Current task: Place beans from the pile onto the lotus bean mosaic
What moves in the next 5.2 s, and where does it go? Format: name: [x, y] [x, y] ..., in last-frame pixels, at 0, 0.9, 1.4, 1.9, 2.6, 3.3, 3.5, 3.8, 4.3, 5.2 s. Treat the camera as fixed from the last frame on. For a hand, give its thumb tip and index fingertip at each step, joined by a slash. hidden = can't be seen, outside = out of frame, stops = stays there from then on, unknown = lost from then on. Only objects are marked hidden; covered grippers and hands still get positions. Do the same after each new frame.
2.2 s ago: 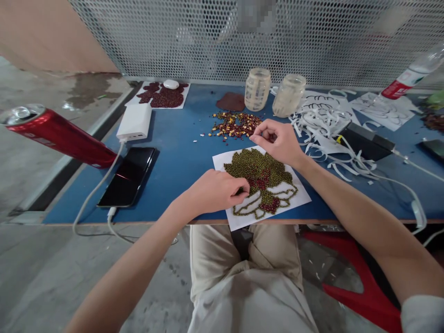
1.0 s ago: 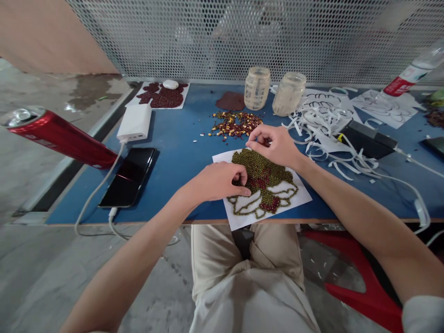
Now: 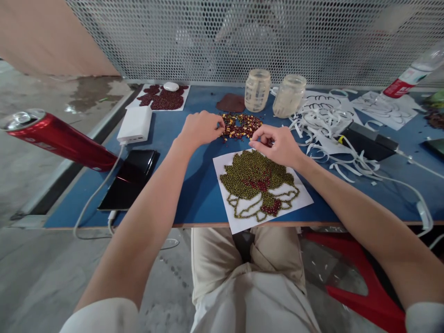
left hand: [223, 129]/[223, 128] [241, 164]/[238, 167] [241, 193]/[240, 197] [246, 191]/[246, 197] [248, 195]/[244, 193] [249, 191]/[240, 187] [249, 191]/[240, 187] [246, 193]/[239, 187] [248, 180]/[240, 180] [266, 164]/[266, 151]
right hand: [251, 145]/[255, 145] [250, 146]/[253, 147] [250, 146]/[254, 147] [250, 147]/[254, 147] [250, 148]/[253, 148] [249, 149]/[253, 149] [249, 149]/[253, 149] [249, 149]/[253, 150] [249, 147]/[254, 148] [254, 134]/[260, 136]

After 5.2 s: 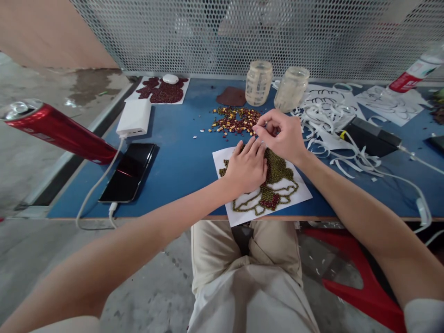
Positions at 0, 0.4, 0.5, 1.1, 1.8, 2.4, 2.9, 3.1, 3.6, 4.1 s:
left hand: [265, 159]/[266, 146] [255, 140]/[256, 136] [248, 130]/[250, 128] [234, 115]/[238, 113] [235, 119]/[237, 121] [236, 120]/[239, 123] [237, 120]/[238, 123] [237, 121]/[237, 124] [231, 121]/[233, 123] [229, 121]/[230, 123]
right hand: [253, 128]/[259, 130] [251, 131]/[259, 134] [247, 140]/[257, 142] [241, 164]/[240, 141] [255, 139]/[254, 123] [244, 151]/[246, 134] [229, 196]/[228, 156] [228, 201]/[228, 159] [229, 197]/[224, 161] [248, 123]/[247, 124]

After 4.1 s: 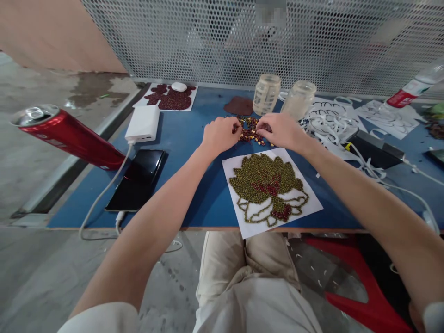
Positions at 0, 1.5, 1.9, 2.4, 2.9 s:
black smartphone: [137, 179] [137, 179] [143, 179] [149, 179] [161, 174]
left hand: [239, 129]/[240, 131] [240, 134]/[241, 135] [201, 137]/[191, 135] [167, 172]/[137, 173] [164, 156]/[175, 163]
right hand: [258, 132]/[256, 133] [257, 141]/[255, 144] [255, 146]/[254, 149] [257, 147]/[257, 151] [261, 147]/[260, 149]

